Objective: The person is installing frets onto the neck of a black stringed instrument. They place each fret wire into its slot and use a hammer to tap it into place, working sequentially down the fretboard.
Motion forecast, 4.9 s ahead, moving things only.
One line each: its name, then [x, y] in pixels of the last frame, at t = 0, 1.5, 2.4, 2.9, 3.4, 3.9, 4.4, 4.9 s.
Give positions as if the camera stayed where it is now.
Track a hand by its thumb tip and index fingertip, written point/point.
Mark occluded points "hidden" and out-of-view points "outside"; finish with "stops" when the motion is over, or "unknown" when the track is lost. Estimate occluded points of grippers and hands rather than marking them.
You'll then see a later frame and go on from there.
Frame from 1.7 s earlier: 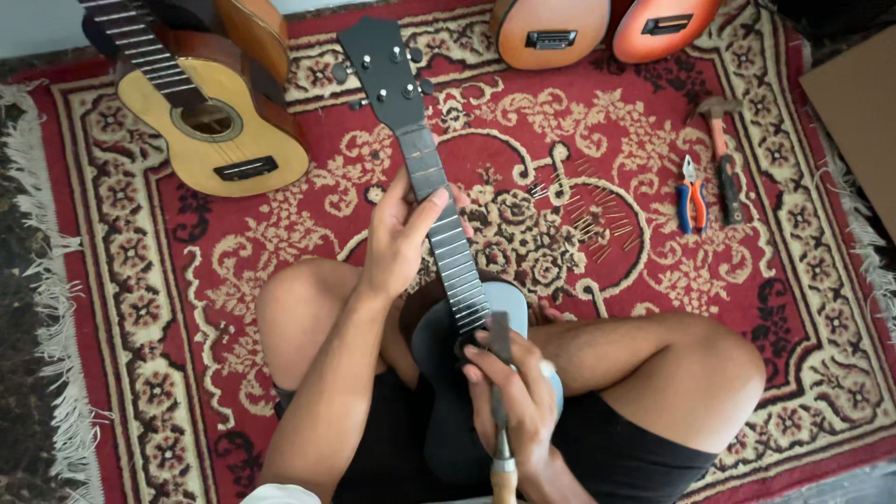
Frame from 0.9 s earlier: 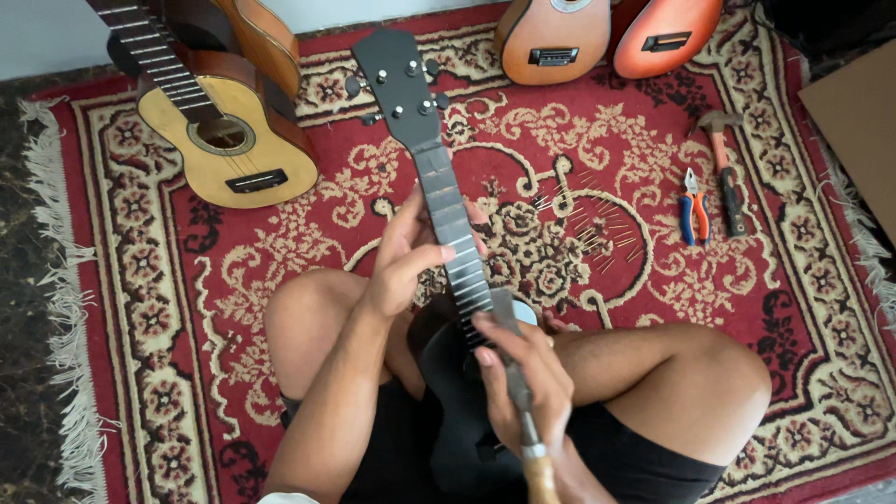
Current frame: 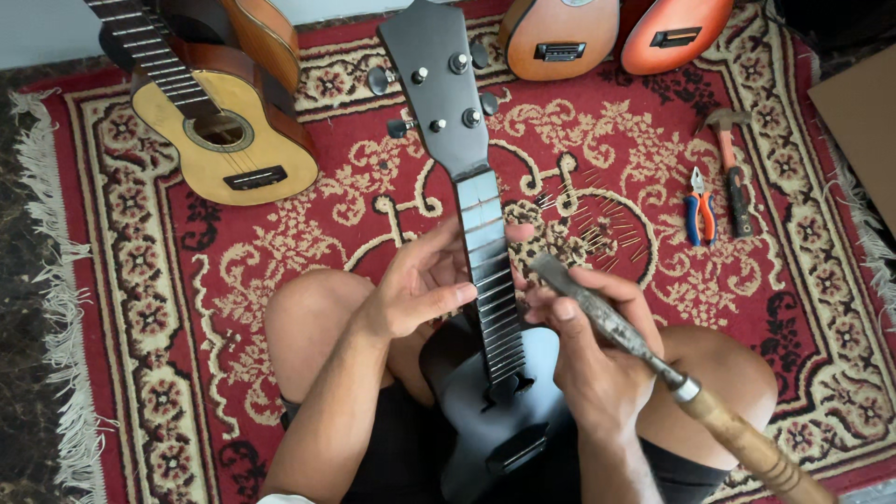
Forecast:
chisel with wooden handle: [675, 379] [643, 443] [589, 440] [593, 429] [597, 429] [610, 424] [586, 429] [584, 436]
left hand: [474, 290]/[501, 214] [482, 287]/[503, 222] [481, 304]/[503, 234] [487, 303]/[497, 238] [485, 307]/[498, 251] [482, 316]/[490, 267] [481, 306]/[496, 249] [477, 303]/[506, 252]
right hand: [569, 304]/[576, 280] [566, 335]/[569, 320] [508, 338]/[516, 316] [507, 331]/[516, 310] [518, 331]/[527, 308] [531, 329]/[541, 305] [517, 333]/[528, 306] [523, 333]/[536, 312]

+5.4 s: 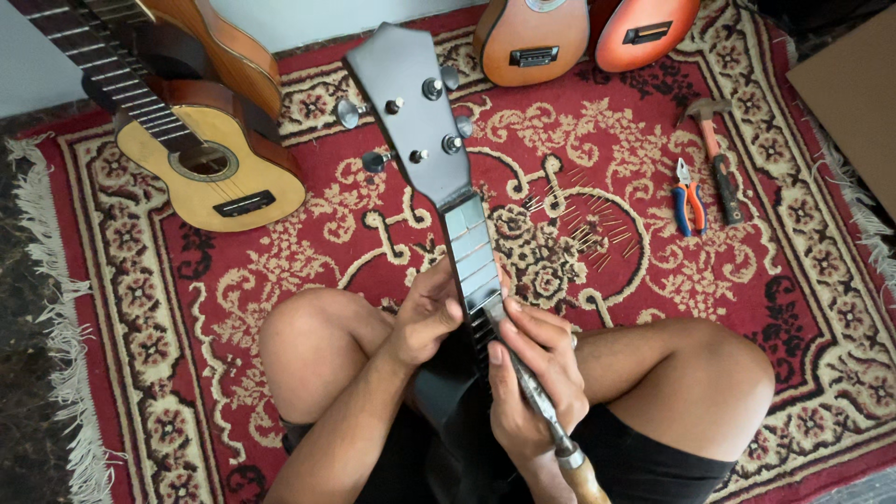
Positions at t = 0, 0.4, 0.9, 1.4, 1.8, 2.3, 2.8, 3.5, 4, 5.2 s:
chisel with wooden handle: [561, 442] [566, 442] [567, 442] [571, 435] [573, 433] [565, 439] [557, 444] [561, 447] [562, 446] [687, 362]
left hand: [460, 304]/[491, 262] [460, 306]/[492, 266] [459, 309]/[492, 267] [460, 311]/[491, 268] [461, 311]/[490, 268] [461, 306]/[489, 267] [460, 307]/[493, 267] [462, 311]/[492, 268] [461, 311]/[494, 272] [491, 275]/[495, 215]
right hand: [498, 343]/[505, 322] [500, 348]/[506, 324] [495, 348]/[502, 327] [504, 344]/[513, 322] [498, 347]/[509, 323] [500, 347]/[506, 324] [489, 349]/[496, 331] [488, 356]/[495, 334] [492, 353]/[496, 335] [581, 282]/[582, 259]

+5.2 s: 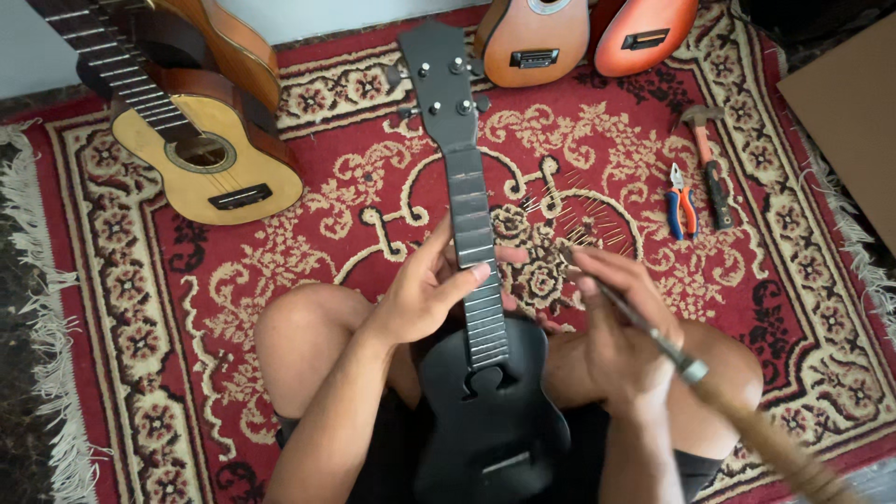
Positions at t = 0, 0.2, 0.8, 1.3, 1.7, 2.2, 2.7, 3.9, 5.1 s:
black ukulele: [482, 301] [483, 308] [491, 302] [494, 296] [497, 296] [497, 299] [499, 301] stops
chisel with wooden handle: [683, 361] [754, 265] [592, 186] [575, 194] [578, 210] [588, 203] [597, 212] [587, 214] [595, 226]
left hand: [492, 273]/[497, 214] [489, 278]/[496, 207] [497, 268]/[486, 197] [505, 264]/[493, 195] [505, 263]/[501, 195] [504, 262]/[502, 199] [501, 268]/[500, 203] [508, 273]/[506, 207] [508, 278]/[506, 208]
right hand: [580, 282]/[582, 259] [607, 264]/[608, 251] [501, 235]/[496, 219] [499, 234]/[492, 219] [499, 246]/[492, 231] [509, 247]/[502, 236] [514, 250]/[506, 243] [511, 250]/[506, 246] [512, 260]/[507, 254]

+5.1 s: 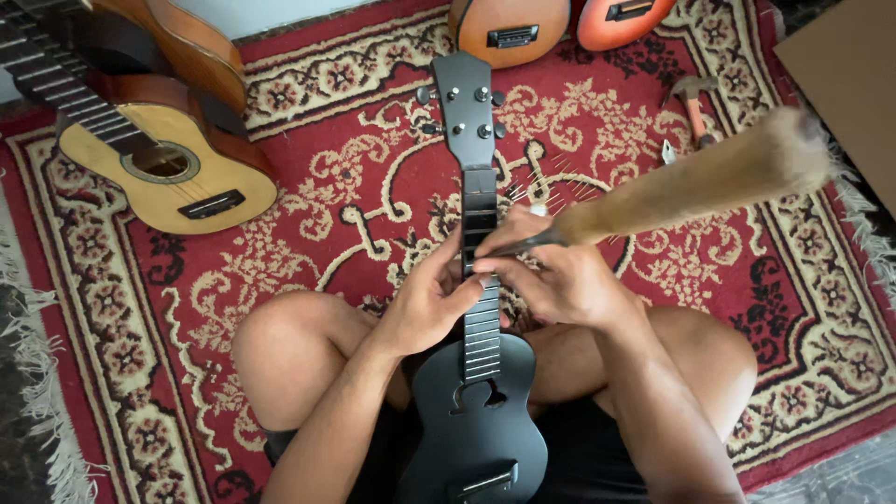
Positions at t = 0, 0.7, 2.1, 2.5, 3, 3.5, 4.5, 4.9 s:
chisel with wooden handle: [568, 228] [593, 231] [565, 244] [559, 244] [577, 233] [599, 231] [603, 239] [595, 257]
right hand: [482, 269]/[476, 263] [488, 269]/[482, 263] [479, 272]/[473, 268] [476, 274]/[467, 270] [488, 271]/[476, 272] [506, 269]/[494, 269] stops

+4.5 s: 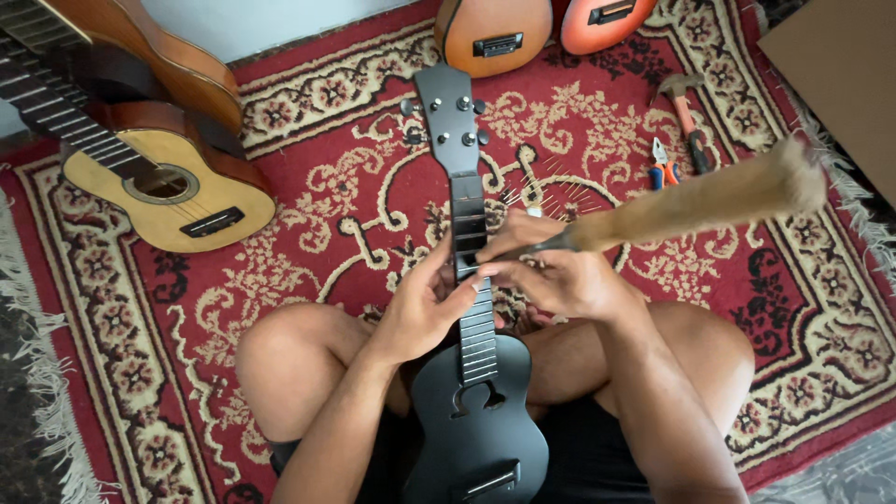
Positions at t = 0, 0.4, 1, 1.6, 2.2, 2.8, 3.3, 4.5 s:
black ukulele: [476, 315] [475, 317] [454, 312] [451, 303] [449, 295] [451, 302] stops
chisel with wooden handle: [581, 235] [575, 253] [657, 337] [515, 445] [505, 438] [522, 428] [529, 420] [520, 431]
left hand: [477, 287]/[467, 217] [469, 289]/[461, 226] [430, 259]/[461, 216] [422, 272]/[469, 238] [423, 270]/[461, 233] [422, 265]/[452, 233] [419, 267]/[451, 236] [415, 263]/[451, 237]
right hand: [487, 272]/[476, 271] [486, 273]/[480, 270] [530, 279]/[529, 261] [462, 362]/[465, 325] [455, 351]/[455, 316] [472, 339]/[472, 308] [478, 335]/[478, 305] [472, 343]/[472, 311]

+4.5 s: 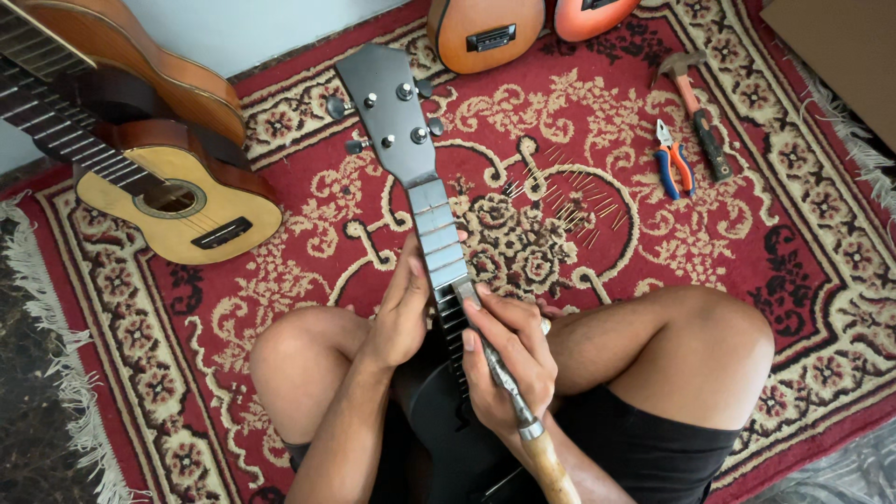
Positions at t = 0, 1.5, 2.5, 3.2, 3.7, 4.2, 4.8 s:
black ukulele: [449, 295] [451, 287] [458, 297] [455, 303] [467, 291] [472, 289] [475, 294]
chisel with wooden handle: [525, 419] [515, 420] [572, 403] [666, 230] [569, 142] [565, 147] [528, 158]
left hand: [414, 258]/[450, 230] [417, 258]/[444, 232] [418, 258]/[421, 229] [457, 268]/[457, 233] [460, 261]/[474, 223] [471, 275]/[490, 220] [481, 279]/[488, 227]
right hand: [473, 333]/[472, 301] [462, 338]/[458, 310] [537, 319]/[535, 292] [535, 203]/[533, 182] [494, 222]/[494, 212] [494, 230]/[491, 209] [479, 239]/[481, 228]

